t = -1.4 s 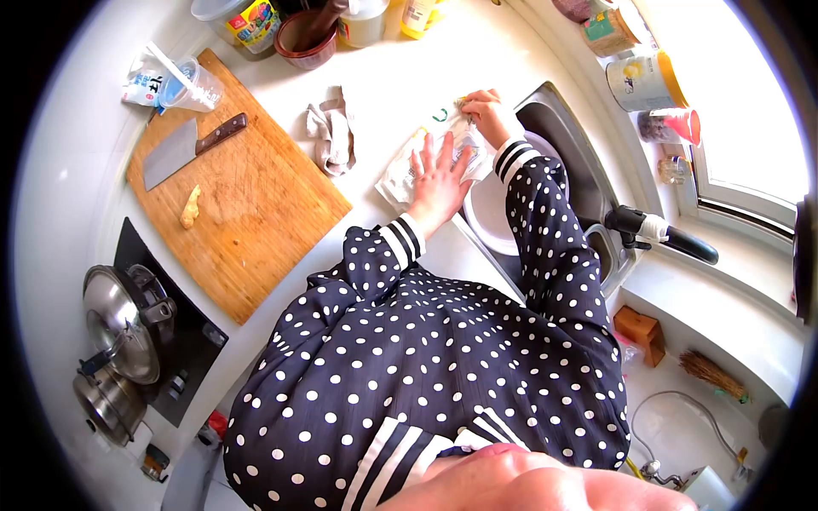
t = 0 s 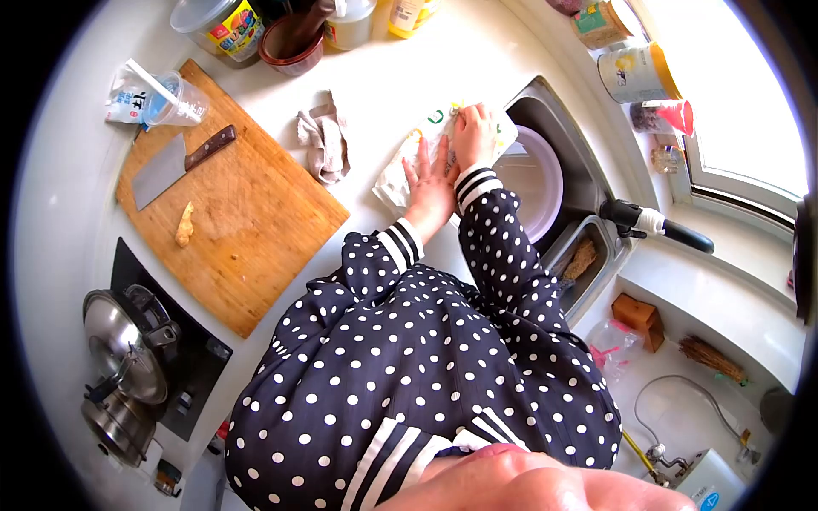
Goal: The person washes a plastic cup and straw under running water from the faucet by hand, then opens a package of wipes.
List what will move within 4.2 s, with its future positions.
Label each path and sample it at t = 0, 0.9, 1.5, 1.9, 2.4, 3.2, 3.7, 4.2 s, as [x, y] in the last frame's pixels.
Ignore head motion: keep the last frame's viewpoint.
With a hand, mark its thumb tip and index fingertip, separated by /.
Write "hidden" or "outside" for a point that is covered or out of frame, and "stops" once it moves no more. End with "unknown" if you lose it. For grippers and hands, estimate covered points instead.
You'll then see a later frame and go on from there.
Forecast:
small crumpled white wipe: [465, 118] [473, 115] [464, 114] [526, 107] [511, 119] [477, 119] [477, 101] [501, 96]
left hand: [460, 189]/[461, 154] [461, 188]/[464, 153] [460, 187]/[462, 155] [458, 186]/[460, 150] [474, 157]/[460, 119] unknown
right hand: [464, 115]/[463, 115] [471, 114]/[472, 113] [462, 117]/[460, 114] [528, 106]/[531, 103] [509, 119]/[514, 113] [480, 138]/[481, 123] [481, 100]/[486, 95] [507, 97]/[507, 96]

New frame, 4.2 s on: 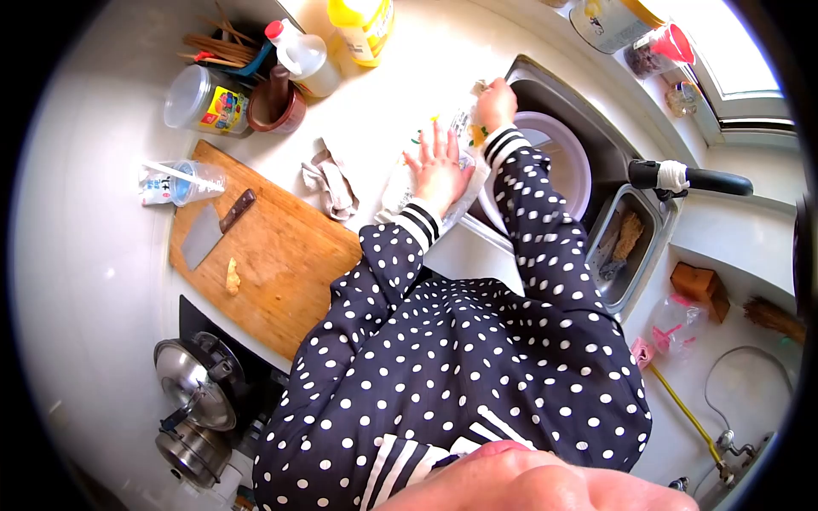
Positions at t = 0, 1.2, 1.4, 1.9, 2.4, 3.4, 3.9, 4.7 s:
small crumpled white wipe: [482, 89] [454, 121] [474, 88] [456, 95] [507, 96] [486, 137] [465, 114] [470, 116]
right hand: [488, 89]/[489, 88] [465, 121]/[466, 117] [483, 90]/[482, 88] [465, 95]/[466, 93] [503, 100]/[508, 93] [494, 139]/[488, 134] [477, 116]/[472, 108] [478, 122]/[473, 115]

